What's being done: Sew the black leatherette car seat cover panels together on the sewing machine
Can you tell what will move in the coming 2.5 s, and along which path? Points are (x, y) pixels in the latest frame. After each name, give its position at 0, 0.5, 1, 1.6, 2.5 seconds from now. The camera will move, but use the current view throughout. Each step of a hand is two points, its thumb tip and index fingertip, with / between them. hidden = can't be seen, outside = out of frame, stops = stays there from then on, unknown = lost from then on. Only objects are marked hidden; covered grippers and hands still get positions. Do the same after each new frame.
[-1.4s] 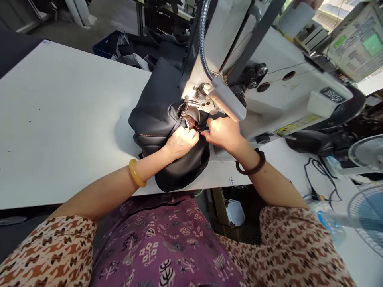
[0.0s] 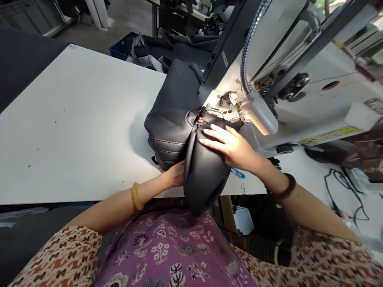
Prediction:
black leatherette seat cover: (186, 140) (178, 141) (181, 144) (187, 148) (188, 141)
left hand: (196, 173)/(196, 168) (158, 148)/(159, 152) (172, 132)/(191, 132) (177, 133)/(191, 135) (181, 135)/(192, 132)
right hand: (222, 149)/(201, 141) (208, 154)/(199, 155) (209, 154)/(198, 154) (211, 146)/(204, 147) (209, 134)/(203, 128)

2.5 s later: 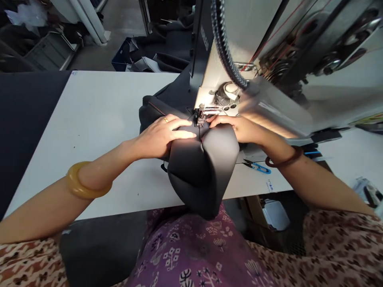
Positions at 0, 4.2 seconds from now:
blue thread snips: (257, 167) (270, 174)
left hand: (182, 142)/(195, 136) (114, 156)/(120, 135)
right hand: (214, 135)/(207, 129) (265, 172)/(267, 172)

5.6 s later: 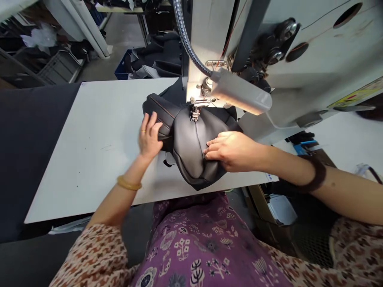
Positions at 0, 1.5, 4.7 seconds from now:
left hand: (161, 134)/(163, 122) (174, 132)/(190, 127) (182, 135)/(188, 133)
right hand: (218, 159)/(209, 161) (214, 131)/(208, 132) (197, 134)/(202, 129)

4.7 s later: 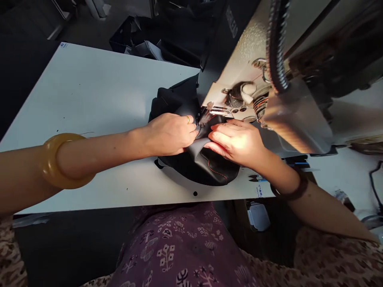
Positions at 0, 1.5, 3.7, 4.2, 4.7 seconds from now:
black leatherette seat cover: (191, 151) (199, 142) (196, 142) (201, 144) (205, 146)
left hand: (184, 141)/(191, 138) (186, 139)/(198, 134) (202, 123)/(193, 127) unknown
right hand: (204, 145)/(209, 139) (249, 149)/(247, 139) (199, 160)/(203, 156) unknown

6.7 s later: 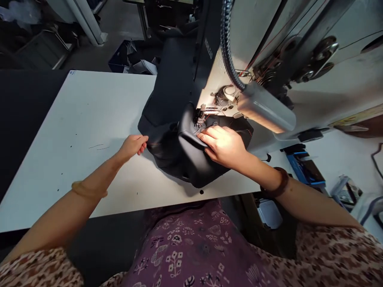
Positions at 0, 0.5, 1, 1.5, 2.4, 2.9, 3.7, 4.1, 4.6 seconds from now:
black leatherette seat cover: (180, 132) (163, 112) (165, 114) (166, 115) (149, 128) (147, 130) (152, 129) stops
left hand: (148, 139)/(147, 150) (187, 133)/(193, 136) (190, 133)/(191, 138) (191, 138)/(197, 135) (193, 144)/(193, 137) (194, 140)/(192, 134) (196, 142)/(195, 133) (196, 144)/(196, 138) (191, 140)/(194, 135)
right hand: (205, 146)/(198, 136) (205, 146)/(199, 137) (210, 140)/(201, 133) (213, 137)/(201, 131) (203, 148)/(201, 139) (204, 141)/(200, 139) (204, 136)/(204, 136) (204, 140)/(205, 137) (204, 140)/(204, 133)

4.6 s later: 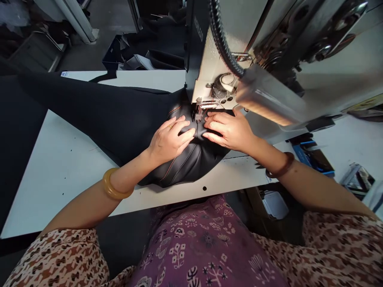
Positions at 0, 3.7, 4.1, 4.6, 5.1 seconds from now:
black leatherette seat cover: (150, 128) (168, 124) (168, 122) (171, 121) (169, 116)
left hand: (190, 137)/(193, 131) (189, 170)/(197, 143) (182, 153)/(199, 138) (184, 147)/(199, 134) (182, 140)/(198, 131)
right hand: (204, 136)/(204, 129) (205, 153)/(206, 150) (214, 150)/(219, 154) (222, 133)/(226, 139) (221, 126)/(224, 134)

